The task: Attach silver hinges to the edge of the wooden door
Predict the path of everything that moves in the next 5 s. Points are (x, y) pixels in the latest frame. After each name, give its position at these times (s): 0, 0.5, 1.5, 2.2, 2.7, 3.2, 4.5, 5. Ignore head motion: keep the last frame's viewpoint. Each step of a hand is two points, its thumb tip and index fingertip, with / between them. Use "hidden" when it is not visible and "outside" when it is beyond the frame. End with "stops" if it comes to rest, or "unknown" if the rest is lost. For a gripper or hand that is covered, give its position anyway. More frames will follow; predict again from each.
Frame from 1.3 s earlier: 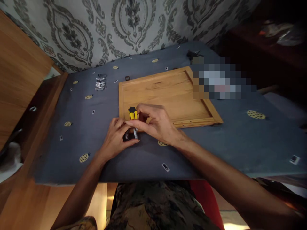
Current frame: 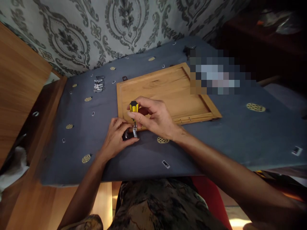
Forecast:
right hand: (125, 114)/(137, 117) (124, 116)/(135, 118) (120, 124)/(138, 120) (126, 114)/(141, 116) (123, 117)/(137, 118) (124, 122)/(133, 122) (123, 117)/(138, 118) (124, 123)/(132, 123)

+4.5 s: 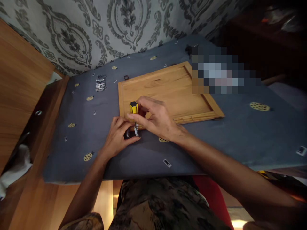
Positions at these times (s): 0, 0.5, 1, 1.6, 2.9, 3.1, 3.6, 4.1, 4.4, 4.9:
right hand: (125, 115)/(140, 116) (126, 121)/(134, 121) (127, 114)/(142, 117) (126, 113)/(141, 116) (126, 116)/(140, 119) stops

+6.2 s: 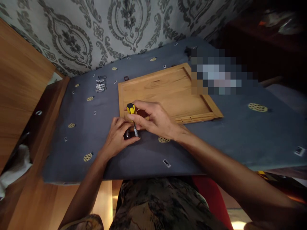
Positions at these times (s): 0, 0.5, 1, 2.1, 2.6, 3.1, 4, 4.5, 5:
yellow and black screwdriver: (132, 114) (134, 114) (137, 110) (133, 117) (133, 117) (133, 117) (138, 110) (136, 112) (134, 115)
right hand: (126, 116)/(137, 121) (125, 117)/(139, 120) (129, 110)/(144, 115) (125, 121)/(129, 118) (124, 119)/(139, 121) (125, 119)/(139, 121) (129, 110)/(143, 115) (127, 112)/(141, 117) (126, 116)/(140, 120)

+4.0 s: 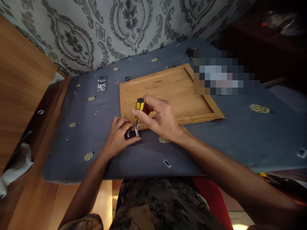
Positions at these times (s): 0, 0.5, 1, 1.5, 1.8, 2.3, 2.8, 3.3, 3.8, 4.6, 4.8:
yellow and black screwdriver: (139, 110) (137, 112) (136, 115) (136, 113) (136, 114) (145, 103) (139, 109) (137, 111) (133, 116) (141, 109) (137, 112)
right hand: (130, 110)/(144, 115) (129, 112)/(143, 117) (127, 115)/(141, 120) (128, 115)/(141, 117) (129, 118)/(139, 119) (136, 102)/(148, 107) (133, 108)/(142, 113) (131, 110)/(141, 115) (126, 123)/(129, 119) (132, 109)/(139, 113) (130, 113)/(139, 116)

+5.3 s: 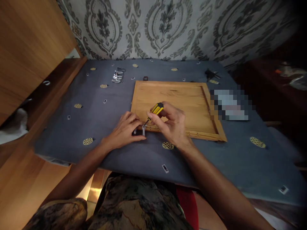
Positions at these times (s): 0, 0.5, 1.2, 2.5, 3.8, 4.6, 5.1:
yellow and black screwdriver: (154, 113) (152, 116) (164, 109) (152, 114) (159, 108) (154, 111) (152, 112)
left hand: (145, 138)/(143, 127) (145, 137)/(144, 127) (145, 138)/(144, 126) (145, 137)/(143, 127) (145, 136)/(142, 127) (145, 137)/(143, 127) (146, 119)/(144, 109)
right hand: (145, 114)/(153, 118) (144, 119)/(150, 122) (156, 107)/(159, 113) (145, 116)/(149, 119) (150, 109)/(155, 115) (146, 113)/(151, 118) (146, 113)/(153, 120)

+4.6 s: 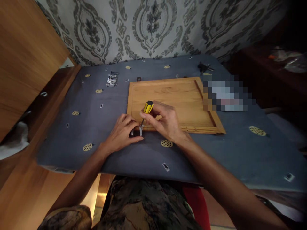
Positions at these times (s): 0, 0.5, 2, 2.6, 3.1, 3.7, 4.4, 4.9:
yellow and black screwdriver: (147, 111) (145, 113) (141, 110) (141, 109) (130, 104) (133, 107) (137, 110) (140, 111)
left hand: (144, 137)/(141, 127) (140, 120)/(138, 110) (144, 105)/(145, 103) (141, 103)/(145, 100) (128, 97)/(130, 94) (133, 101)/(135, 99) (139, 105)/(140, 104) (143, 108)/(141, 107)
right hand: (139, 114)/(146, 118) (138, 115)/(147, 120) (145, 131)/(140, 127) (145, 129)/(140, 129) (140, 141)/(140, 125) (139, 138)/(140, 127) stops

